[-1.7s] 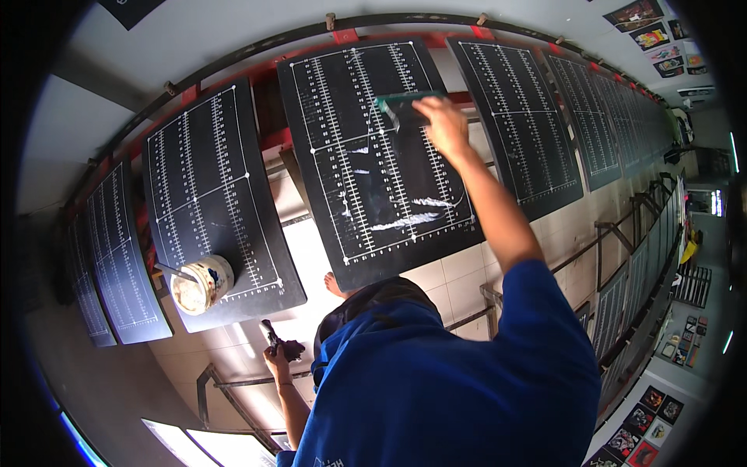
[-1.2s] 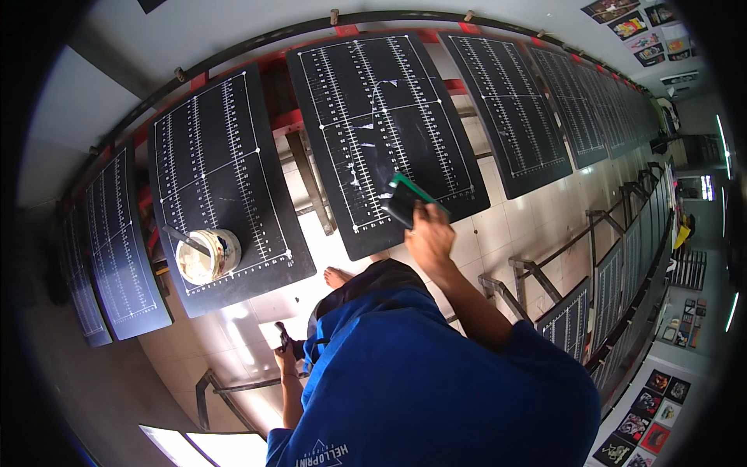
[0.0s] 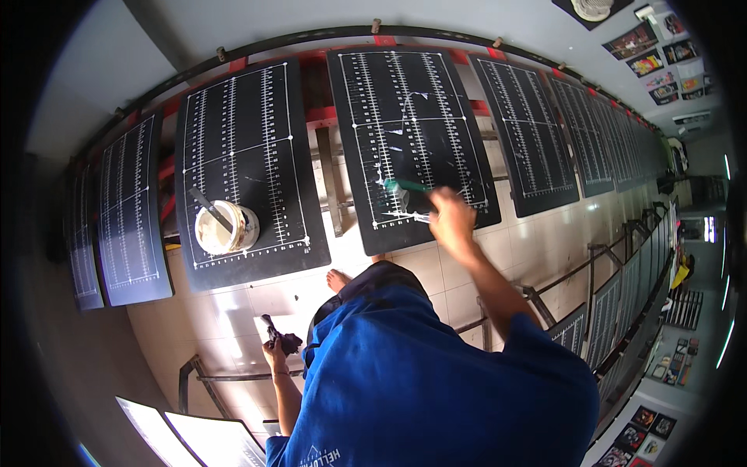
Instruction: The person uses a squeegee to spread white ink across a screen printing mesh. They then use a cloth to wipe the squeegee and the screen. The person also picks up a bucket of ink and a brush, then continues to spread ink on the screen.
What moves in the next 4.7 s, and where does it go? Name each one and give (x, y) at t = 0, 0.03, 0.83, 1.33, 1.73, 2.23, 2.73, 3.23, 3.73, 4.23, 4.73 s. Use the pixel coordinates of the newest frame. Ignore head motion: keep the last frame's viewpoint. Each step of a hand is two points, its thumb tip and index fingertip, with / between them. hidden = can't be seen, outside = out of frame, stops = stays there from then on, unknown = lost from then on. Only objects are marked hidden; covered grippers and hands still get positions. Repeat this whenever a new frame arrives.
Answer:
black squeegee with green blade: (414, 196) (421, 180) (440, 164) (428, 198) (402, 110) (468, 161) (411, 214) (443, 177) (395, 226) (490, 197) (441, 116)
dark gray cloth: (282, 339) (285, 340) (297, 329) (365, 376) (388, 373) (432, 387) (554, 389) (494, 409) (423, 348) (421, 347) (375, 350)
left hand: (278, 335)/(271, 337) (281, 337)/(273, 339) (290, 329)/(285, 332) (371, 385)/(357, 388) (396, 379)/(382, 383) (438, 396)/(409, 404) (573, 401)/(564, 408) (494, 422)/(476, 432) (414, 355)/(401, 359) (411, 354)/(399, 358) (365, 355)/(352, 360)
right hand: (439, 209)/(437, 188) (448, 185)/(448, 167) (462, 180)/(450, 162) (451, 197)/(436, 180) (416, 123)/(413, 118) (489, 155)/(470, 158) (429, 202)/(410, 208) (459, 170)/(443, 170) (410, 217)/(396, 222) (501, 183)/(491, 192) (458, 114)/(448, 112)

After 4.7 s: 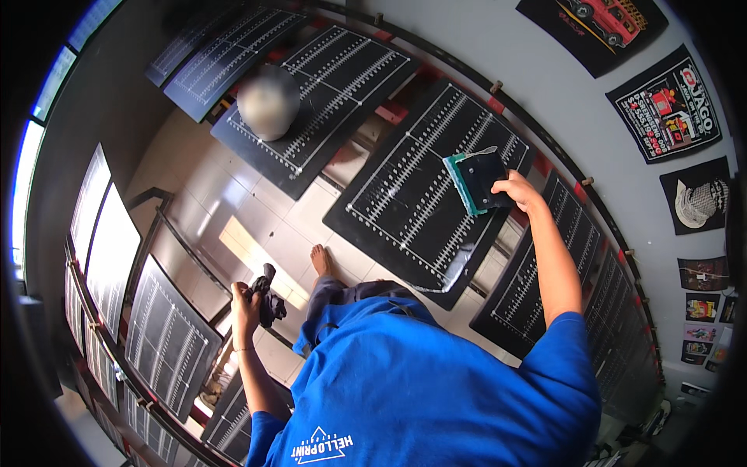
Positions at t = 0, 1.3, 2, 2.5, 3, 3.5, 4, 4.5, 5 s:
black squeegee with green blade: (479, 181) (496, 223) (454, 254) (422, 138) (344, 67) (473, 176) (433, 244) (385, 189) (340, 47)
dark gray cloth: (266, 299) (225, 226) (211, 192) (208, 200) (192, 228) (205, 200) (213, 189) (222, 185) (199, 215)
left hand: (256, 294)/(245, 287) (228, 216)/(223, 216) (214, 184)/(209, 183) (209, 189)/(205, 190) (192, 222)/(186, 223) (209, 195)/(206, 196) (214, 180)/(210, 178) (225, 178)/(222, 177) (200, 211)/(196, 212)
right hand: (493, 189)/(488, 183) (486, 237)/(496, 236) (440, 268)/(454, 271) (425, 148)/(427, 148) (346, 73)/(351, 66) (468, 190)/(480, 192) (421, 260)/(436, 257) (383, 196)/(390, 197) (345, 64)/(354, 55)

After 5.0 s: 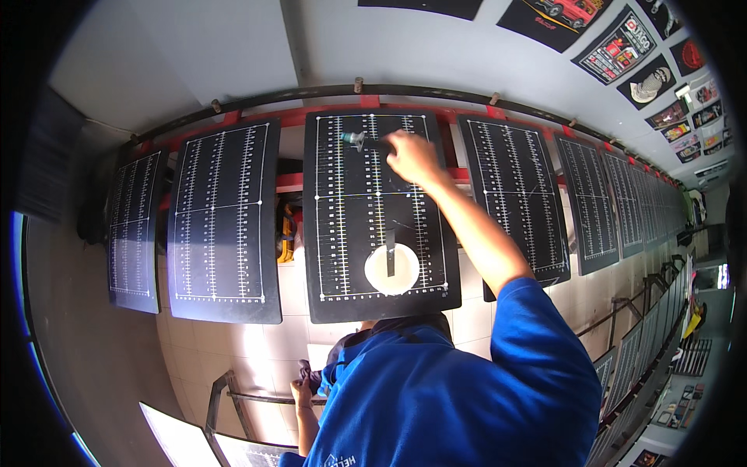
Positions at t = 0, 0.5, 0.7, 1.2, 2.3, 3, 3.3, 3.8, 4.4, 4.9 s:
black squeegee with green blade: (370, 144) (461, 142) (519, 149) (531, 205) (495, 172) (556, 243) (544, 274) (545, 267) (507, 225) (506, 296)
dark gray cloth: (309, 377) (324, 363) (332, 345) (381, 368) (406, 386) (390, 364) (380, 344) (353, 364) (360, 350) (363, 372)
left hand: (308, 374)/(301, 377) (319, 360)/(313, 363) (326, 343)/(320, 345) (377, 365)/(367, 364) (402, 385)/(392, 387) (386, 360)/(375, 360) (377, 340)/(367, 339) (352, 360)/(343, 360) (356, 349)/(347, 348) (362, 371)/(352, 371)
right hand: (396, 161)/(392, 145) (478, 158)/(475, 144) (528, 164)/(530, 152) (537, 224)/(539, 206) (514, 178)/(504, 167) (563, 259)/(565, 238) (543, 292)/(551, 277) (539, 286)/(550, 280) (514, 242)/(517, 229) (520, 308)/(513, 291)

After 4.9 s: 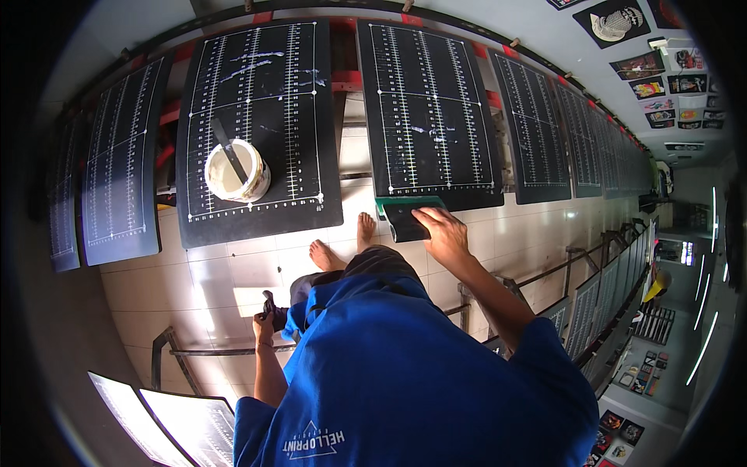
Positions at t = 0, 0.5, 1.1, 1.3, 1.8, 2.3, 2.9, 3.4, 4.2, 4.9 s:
black squeegee with green blade: (409, 216) (396, 130) (398, 115) (398, 197) (447, 196) (419, 206) (419, 193) (397, 66) (423, 47) (413, 67)
dark gray cloth: (274, 313) (281, 311) (343, 315) (360, 316) (377, 318) (379, 317) (385, 319) (377, 329) (370, 345) (352, 349)
left hand: (272, 312)/(264, 313) (274, 308)/(267, 310) (339, 318)/(329, 322) (355, 319)/(344, 325) (374, 323)/(366, 329) (376, 321)/(368, 327) (381, 323)/(373, 329) (374, 334)/(367, 338) (368, 348)/(360, 354) (346, 348)/(339, 353)
right hand: (428, 233)/(417, 210) (418, 153)/(409, 129) (413, 135)/(410, 120) (414, 204)/(402, 189) (465, 187)/(446, 191) (438, 198)/(419, 201) (440, 197)/(422, 186) (409, 79)/(404, 66) (432, 58)/(436, 55) (438, 80)/(428, 66)

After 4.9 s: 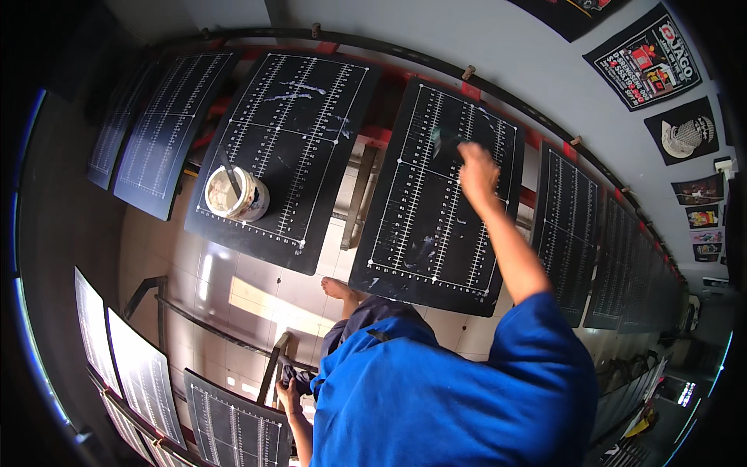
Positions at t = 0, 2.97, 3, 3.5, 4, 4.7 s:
black squeegee with green blade: (449, 145) (508, 303) (510, 305) (514, 279) (519, 285) (521, 259)
dark gray cloth: (296, 381) (399, 362) (403, 361) (363, 324) (355, 282) (483, 311)
left hand: (291, 377)/(284, 377) (397, 369)/(395, 365) (399, 368)/(397, 365) (358, 335)/(357, 333) (356, 284)/(348, 280) (483, 327)/(479, 319)
right hand: (470, 166)/(465, 148) (525, 295)/(511, 297) (527, 299)/(513, 301) (528, 280)/(522, 273) (533, 290)/(528, 280) (539, 272)/(533, 261)

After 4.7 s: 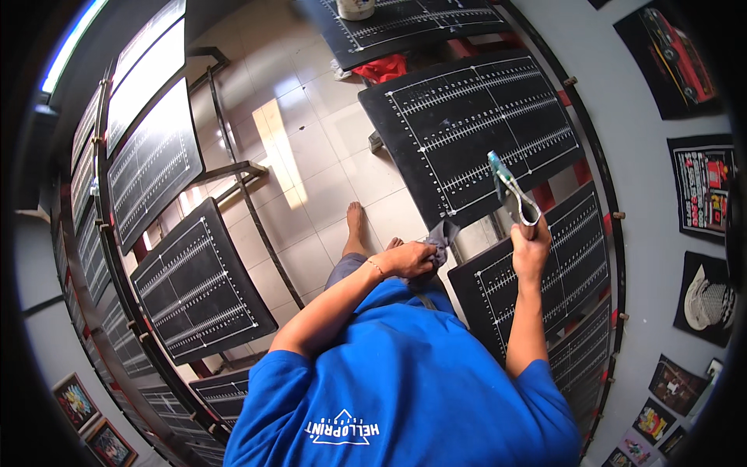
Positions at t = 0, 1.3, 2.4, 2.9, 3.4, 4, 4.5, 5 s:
black squeegee with green blade: (514, 194) (426, 154) (558, 141) (554, 133) (483, 72) (433, 126) (459, 223) (489, 225)
dark gray cloth: (435, 246) (262, 158) (232, 144) (251, 122) (248, 101) (336, 35) (475, 68) (447, 67)
left hand: (423, 260)/(425, 253) (261, 151)/(256, 150) (240, 141)/(235, 139) (248, 119)/(246, 117) (243, 96)/(241, 97) (322, 30)/(335, 29) (482, 58)/(482, 59) (461, 69)/(464, 66)
right hand: (520, 226)/(523, 208) (430, 180)/(447, 164) (549, 156)/(558, 154) (548, 147)/(554, 153) (476, 87)/(488, 77) (410, 142)/(434, 136) (433, 235)/(454, 233) (468, 238)/(490, 238)

